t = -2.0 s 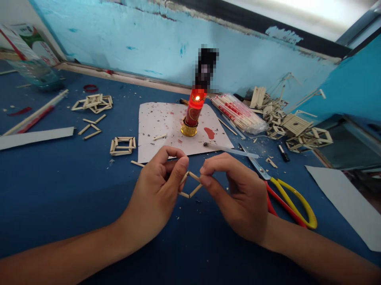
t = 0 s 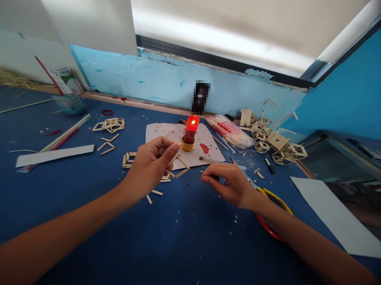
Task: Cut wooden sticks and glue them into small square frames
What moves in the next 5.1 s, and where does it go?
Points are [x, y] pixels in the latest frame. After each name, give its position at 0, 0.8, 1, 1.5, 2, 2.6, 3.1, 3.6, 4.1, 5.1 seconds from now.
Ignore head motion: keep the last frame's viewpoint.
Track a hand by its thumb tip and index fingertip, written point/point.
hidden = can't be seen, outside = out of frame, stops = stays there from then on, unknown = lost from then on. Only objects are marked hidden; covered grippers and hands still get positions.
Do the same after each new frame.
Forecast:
small square frame of wooden sticks: [178, 165] [181, 185] [183, 183] [199, 163] [204, 120] [202, 117] [199, 119] [203, 129] [206, 168] [200, 163]
left hand: [183, 144]/[176, 153] [188, 161]/[180, 170] [185, 161]/[177, 170] [173, 145]/[174, 158] [174, 149]/[172, 151] [181, 161]/[179, 163] [181, 159]/[179, 164] [182, 162]/[182, 165] [180, 157]/[179, 161] [197, 183]/[199, 183]
right hand: [203, 179]/[203, 185] [210, 172]/[205, 174] [199, 184]/[192, 173] [202, 157]/[196, 153] [204, 112]/[197, 112] [200, 110]/[199, 108] [198, 115]/[199, 117] [201, 123]/[204, 120] [206, 163]/[216, 156] [203, 172]/[204, 169]

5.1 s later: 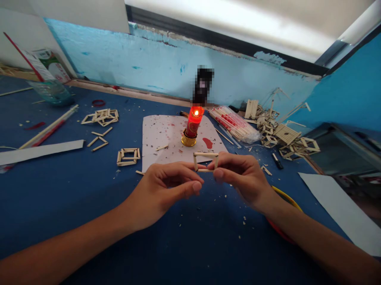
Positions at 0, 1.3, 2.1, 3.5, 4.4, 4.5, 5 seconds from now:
small square frame of wooden sticks: [206, 162] [202, 166] [203, 172] [201, 166] [203, 161] [203, 161] [216, 154]
left hand: [203, 186]/[205, 186] [194, 171]/[192, 170] [189, 174]/[198, 174] [185, 152]/[184, 160] [179, 162]/[173, 178] [182, 168]/[176, 179] [195, 188]/[189, 196]
right hand: [210, 173]/[211, 169] [207, 171]/[205, 170] [205, 175]/[203, 176] [207, 171]/[205, 170] [211, 165]/[208, 164] [211, 165]/[208, 164] [220, 160]/[219, 161]

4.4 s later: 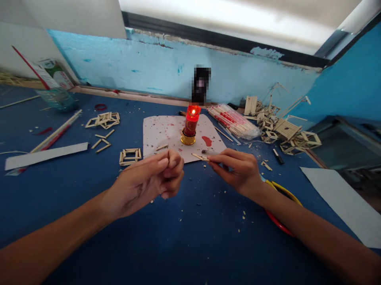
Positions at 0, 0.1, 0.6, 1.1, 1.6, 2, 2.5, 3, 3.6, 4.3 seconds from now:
small square frame of wooden sticks: [202, 158] [202, 158] [213, 150] [205, 168] [196, 162] [205, 177] [204, 179] [205, 184] [206, 184] [199, 169]
left hand: [175, 158]/[170, 173] [178, 163]/[173, 174] [193, 184]/[188, 191] [204, 181]/[199, 170] [194, 170]/[191, 170] [199, 182]/[204, 181] [203, 175]/[204, 176] [207, 179]/[205, 183] [207, 180]/[204, 183] [198, 164]/[194, 168]
right hand: [210, 162]/[207, 161] [210, 162]/[207, 161] [217, 156]/[216, 157] [211, 178]/[212, 175] [225, 151]/[226, 164] [219, 166]/[220, 167] [207, 179]/[208, 176] [205, 180]/[208, 177] [204, 181]/[207, 177] [201, 190]/[205, 158]

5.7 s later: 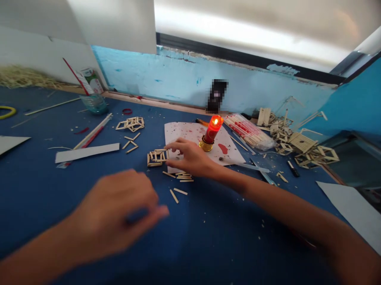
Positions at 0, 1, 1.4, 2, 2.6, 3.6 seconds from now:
left hand: [159, 185]/[141, 188] [156, 167]/[152, 156] [155, 168]/[154, 155] [154, 172]/[152, 142] [154, 169]/[153, 145] [154, 171]/[152, 148]
right hand: [167, 162]/[164, 151] [163, 167]/[160, 157] [163, 167]/[160, 157] [160, 166]/[157, 155] [159, 166]/[157, 156] [158, 156]/[160, 146]

